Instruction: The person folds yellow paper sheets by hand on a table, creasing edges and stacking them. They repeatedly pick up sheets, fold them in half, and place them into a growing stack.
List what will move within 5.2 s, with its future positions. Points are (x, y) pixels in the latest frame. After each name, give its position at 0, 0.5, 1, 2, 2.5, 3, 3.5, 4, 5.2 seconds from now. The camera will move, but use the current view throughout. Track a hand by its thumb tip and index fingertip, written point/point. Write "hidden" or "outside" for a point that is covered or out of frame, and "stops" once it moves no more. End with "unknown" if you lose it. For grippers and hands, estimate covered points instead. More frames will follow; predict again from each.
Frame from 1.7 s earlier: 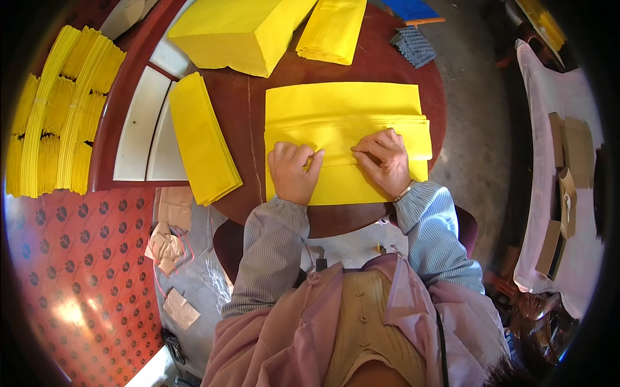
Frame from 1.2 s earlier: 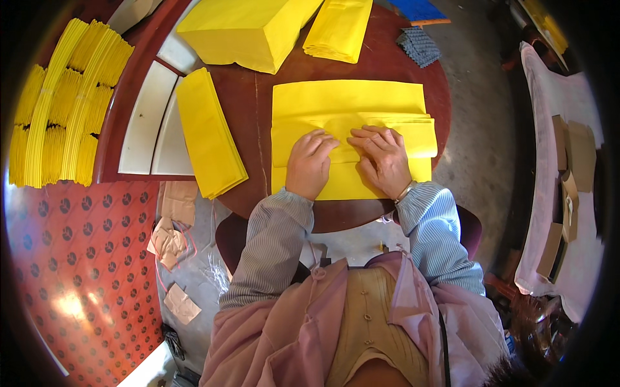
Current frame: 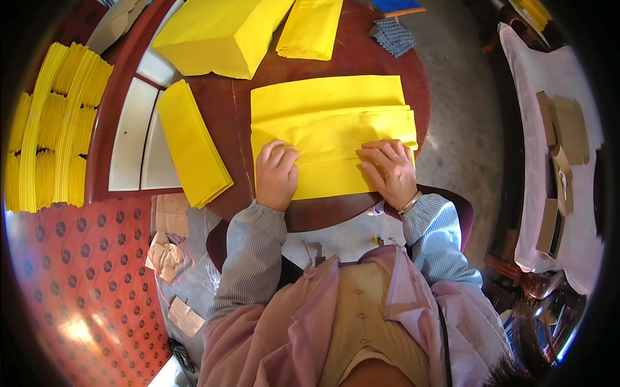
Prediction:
folded yellow paper bundle: (333, 135) (335, 137) (336, 137) (333, 137) (333, 138) (339, 137) (339, 137) (336, 137) (315, 127)
left hand: (291, 162)/(296, 155) (296, 163)/(298, 156) (309, 165)/(309, 158) (295, 167)/(292, 161) (293, 171)/(289, 165) (339, 142)/(326, 108) (347, 148)/(334, 111) (343, 151)/(316, 111) (325, 162)/(324, 143)
right hand: (364, 164)/(363, 152) (386, 148)/(389, 145) (367, 159)/(367, 151) (396, 149)/(397, 142) (352, 164)/(352, 155) (369, 161)/(369, 147) (400, 160)/(402, 152) (350, 136)/(358, 106) (340, 116)/(341, 108)

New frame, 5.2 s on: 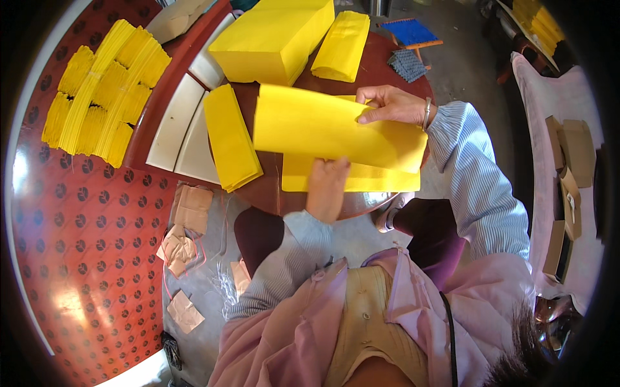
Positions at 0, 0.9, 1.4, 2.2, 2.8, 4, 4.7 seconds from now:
folded yellow paper bundle: (337, 129) (347, 84) (229, 121) (236, 137) (236, 138) (234, 135) (229, 136)
left hand: (343, 158)/(344, 145) (342, 100)/(341, 90) (219, 107)/(225, 101) (225, 122)/(223, 123) (220, 119)/(218, 121) (267, 168)/(253, 139) (283, 194)/(270, 163)
right hand: (357, 120)/(358, 115) (364, 112)/(355, 98) (254, 138)/(248, 118) (242, 139)/(247, 128) (241, 131)/(250, 128) (219, 113)/(214, 110) (394, 63)/(397, 53)

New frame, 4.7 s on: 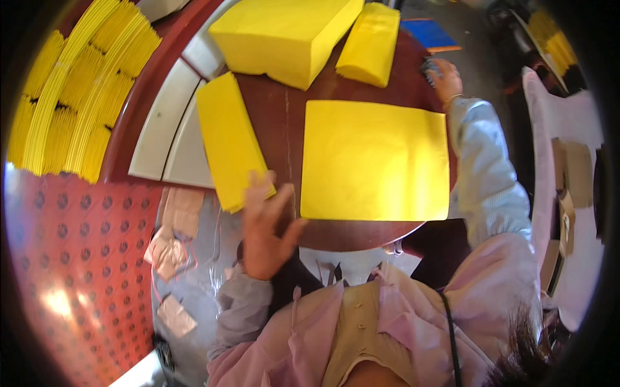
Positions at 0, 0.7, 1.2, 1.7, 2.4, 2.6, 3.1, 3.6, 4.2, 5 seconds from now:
left hand: (303, 222)/(289, 186) (379, 190)/(362, 158) (282, 219)/(282, 205) (256, 201)/(246, 185) (339, 196)/(336, 183) (362, 181)/(358, 168) (346, 164)/(344, 153) (401, 199)/(407, 196) (391, 202)/(402, 201) (401, 210)/(403, 204)
right hand: (424, 70)/(427, 60) (437, 80)/(442, 70) (402, 188)/(398, 180) (276, 178)/(274, 171) (450, 186)/(454, 176) (443, 194)/(446, 187) (431, 211)/(434, 200) (424, 215)/(420, 207) (422, 213)/(418, 207) (419, 208)/(419, 202)

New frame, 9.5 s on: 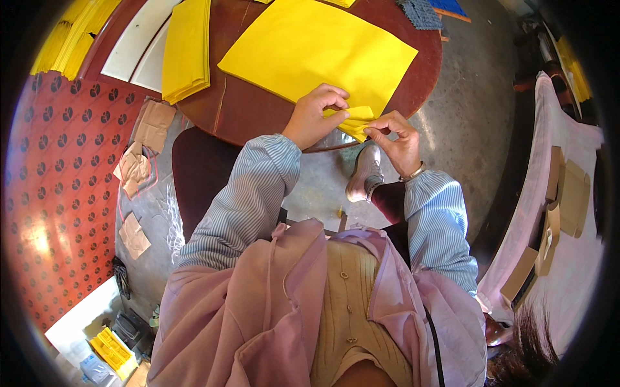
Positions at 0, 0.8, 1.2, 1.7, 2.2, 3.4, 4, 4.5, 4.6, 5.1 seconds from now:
left hand: (344, 116)/(343, 109) (345, 116)/(343, 108) (348, 122)/(345, 111) (346, 116)/(344, 109) (342, 117)/(344, 111) (352, 128)/(351, 120) (352, 127)/(348, 119) (352, 112)/(346, 107) (352, 112)/(346, 106) (347, 115)/(346, 108)
right hand: (367, 131)/(369, 125) (367, 132)/(369, 126) (367, 131)/(370, 125) (367, 132)/(369, 126) (367, 132)/(371, 126) (405, 85)/(406, 81) (421, 20)/(428, 19) (375, 136)/(375, 124) (372, 136)/(369, 123) (370, 130)/(370, 122)

